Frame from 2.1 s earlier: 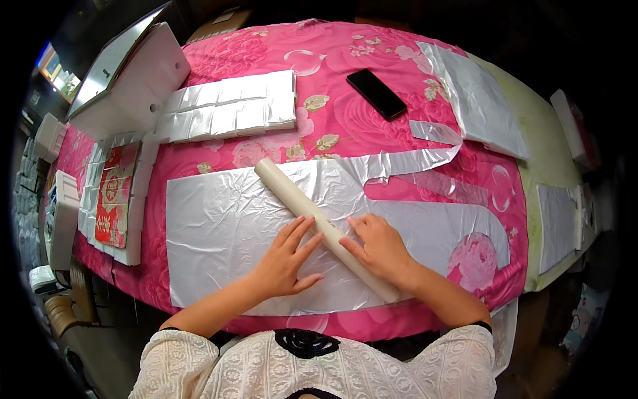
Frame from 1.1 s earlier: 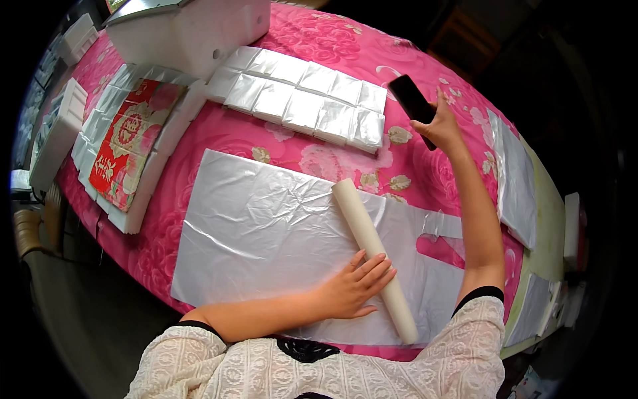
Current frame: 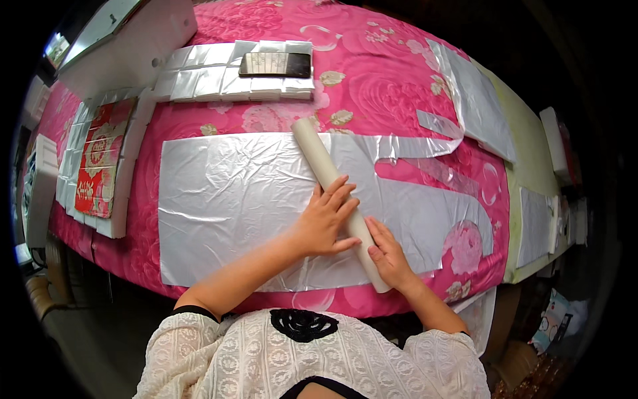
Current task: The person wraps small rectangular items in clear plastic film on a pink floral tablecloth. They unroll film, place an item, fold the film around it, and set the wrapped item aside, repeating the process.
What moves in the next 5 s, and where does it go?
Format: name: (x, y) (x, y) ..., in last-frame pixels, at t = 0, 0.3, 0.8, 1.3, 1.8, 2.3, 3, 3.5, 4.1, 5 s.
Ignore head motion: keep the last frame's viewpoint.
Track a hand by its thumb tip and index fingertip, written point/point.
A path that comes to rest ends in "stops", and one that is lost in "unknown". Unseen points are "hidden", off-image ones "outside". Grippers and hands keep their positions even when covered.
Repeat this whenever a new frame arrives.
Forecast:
white plastic pipe roller: (343, 202) (345, 218) (355, 236) (355, 235) (345, 236) (363, 236) (361, 240) (366, 242) stops
clear plastic film sheet: (294, 204) (294, 204) (362, 203) (327, 207) (284, 200) (288, 210) (291, 201) (293, 194) (289, 191) (286, 205)
left hand: (355, 240)/(359, 195) (356, 236)/(351, 190) (357, 260)/(364, 218) (364, 251)/(361, 244) (210, 209)/(212, 208) (256, 201)/(270, 178) (343, 233)/(343, 200) (344, 235)/(344, 201) unknown
right hand: (366, 245)/(367, 216) (378, 236)/(381, 209) (475, 213)/(477, 208) (355, 290)/(363, 277) (344, 318)/(359, 317) (360, 317)/(371, 314) (359, 174)/(357, 188) (470, 131)/(466, 124) (229, 191)/(223, 163) (371, 145)/(394, 118)

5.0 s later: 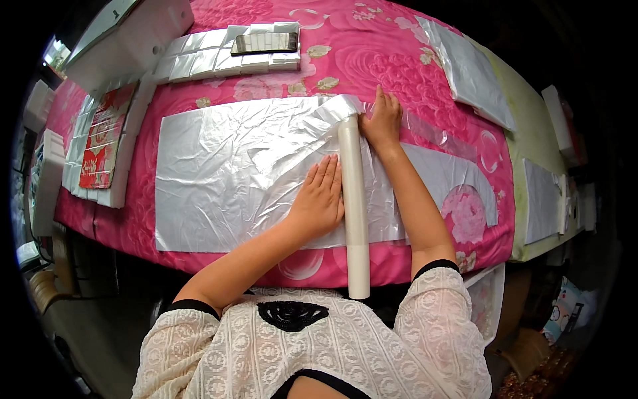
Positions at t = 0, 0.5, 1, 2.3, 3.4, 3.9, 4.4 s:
white plastic pipe roller: (355, 204) (355, 204) (355, 204) (357, 199) (170, 209) (190, 198) (218, 200)
clear plastic film sheet: (279, 175) (279, 171) (280, 171) (263, 173) (182, 178) (209, 171) (235, 170)
left hand: (338, 197)/(336, 163) (339, 198)/(337, 164) (335, 198)/(335, 163) (315, 188)/(317, 144) (193, 274)/(171, 251) (204, 279)/(214, 255) (230, 275)/(236, 250)
right hand: (361, 112)/(381, 85) (499, 104)/(516, 109) (368, 145)/(361, 145) (363, 219)/(357, 185) (157, 195)/(148, 165) (171, 150)/(186, 137) (201, 146)/(216, 140)

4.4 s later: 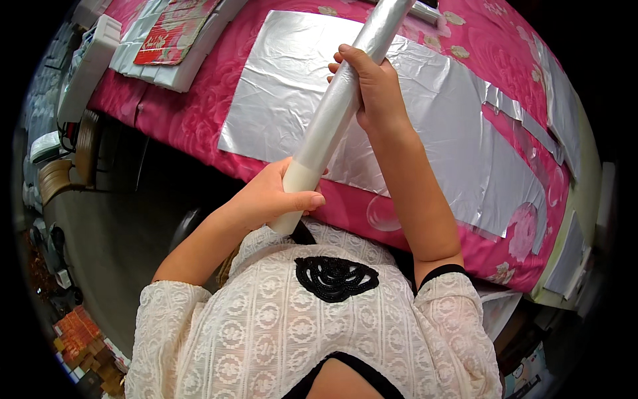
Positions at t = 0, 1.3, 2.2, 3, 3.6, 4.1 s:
white plastic pipe roller: (335, 112) (323, 153) (308, 196) (391, 151) (388, 161) (438, 141)
clear plastic film sheet: (347, 90) (344, 128) (398, 126) (395, 129) (391, 128) (383, 143)
left hand: (323, 202)/(324, 176) (291, 184)/(302, 199) (271, 225)/(280, 225) (372, 213)/(398, 175) (363, 243)/(386, 194) (354, 233)/(388, 192)
right hand: (343, 45)/(346, 50) (397, 66)/(397, 65) (460, 86)/(458, 91) (427, 73)/(425, 76) (399, 178)/(396, 144) (457, 169)/(460, 139)

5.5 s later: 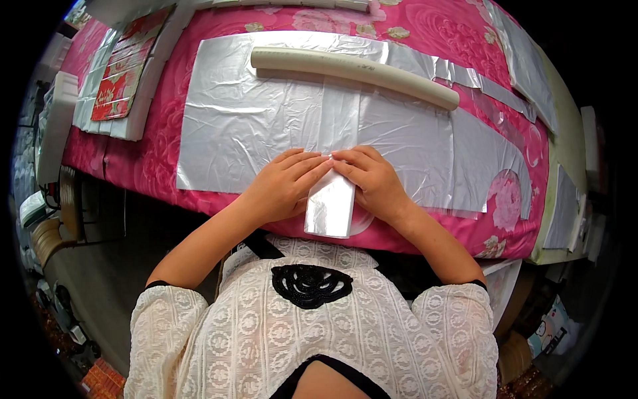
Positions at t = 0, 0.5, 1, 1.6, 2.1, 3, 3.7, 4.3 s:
clear plastic film sheet: (332, 180) (342, 117) (341, 116) (339, 173) (336, 144) (341, 145) (385, 57) (406, 15)
left hand: (309, 193)/(332, 163) (329, 169)/(328, 124) (332, 173)/(338, 140) (325, 211)/(333, 183) (321, 153)/(308, 118) (358, 185)/(338, 117) (261, 231)/(265, 227) (284, 212)/(287, 178)
right hand: (346, 179)/(335, 162) (353, 137)/(354, 145) (354, 151)/(346, 122) (356, 189)/(343, 179) (352, 147)/(357, 161) (366, 169)/(381, 167) (247, 233)/(237, 202) (411, 22)/(414, 26)

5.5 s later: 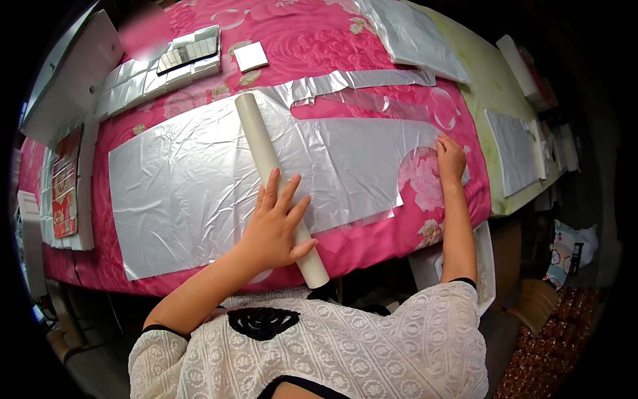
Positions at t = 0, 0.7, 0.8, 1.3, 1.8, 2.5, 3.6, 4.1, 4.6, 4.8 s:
white plastic pipe roller: (278, 190) (269, 193) (272, 192) (300, 186) (299, 193) (292, 183) (292, 183) (302, 197) (175, 239) (160, 236)
clear plastic film sheet: (254, 180) (241, 195) (230, 194) (229, 188) (225, 185) (232, 177) (217, 178) (207, 186) (173, 187) (158, 200)
left hand: (313, 242)/(306, 200) (197, 213)/(200, 215) (170, 214)/(173, 216) (153, 208)/(153, 200) (285, 184)/(278, 149) (282, 191)/(274, 153) (290, 188)/(280, 152) (264, 182)/(252, 139) (134, 265)/(141, 242) (151, 296)/(148, 276)
right hand: (438, 143)/(440, 139) (295, 275)/(314, 255) (303, 279)/(329, 263) (323, 279)/(339, 271) (323, 275)/(342, 268) (328, 67)/(319, 67) (116, 280)/(95, 241) (312, 205)/(300, 173) (173, 248)/(157, 233) (166, 233)/(148, 214)

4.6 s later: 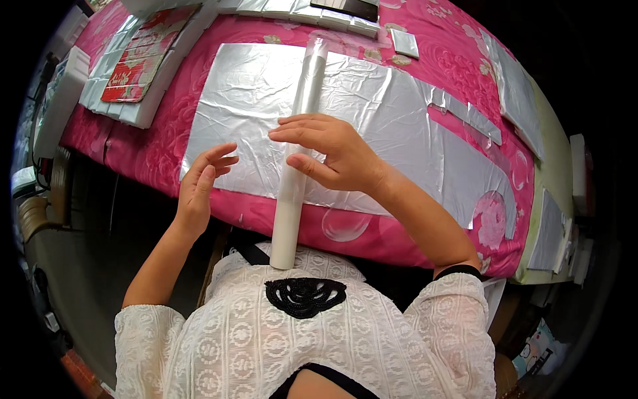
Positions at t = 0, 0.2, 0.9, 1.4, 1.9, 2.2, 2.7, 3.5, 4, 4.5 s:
white plastic pipe roller: (296, 160) (254, 150) (235, 137) (291, 142) (276, 180) (268, 193) (271, 198) (318, 163) (322, 159) (421, 107)
clear plastic film sheet: (304, 110) (262, 116) (248, 105) (309, 109) (299, 151) (294, 159) (300, 163) (323, 147) (329, 137) (328, 142)
left hand: (214, 165)/(231, 145) (205, 208)/(210, 185) (214, 222)/(245, 202) (267, 219)/(287, 206) (244, 210)/(260, 226) (241, 240)/(255, 241) (244, 243)/(254, 241) (295, 178)/(303, 146) (314, 250)/(322, 197) (310, 255)/(331, 203)
right hand: (289, 168)/(274, 143) (264, 150)/(252, 122) (225, 75)/(232, 72) (294, 95)/(295, 88) (335, 83)/(337, 83) (353, 90)/(350, 94) (348, 104)/(350, 112) (365, 93)/(367, 99) (361, 101)/(366, 85) (427, 133)/(434, 110)

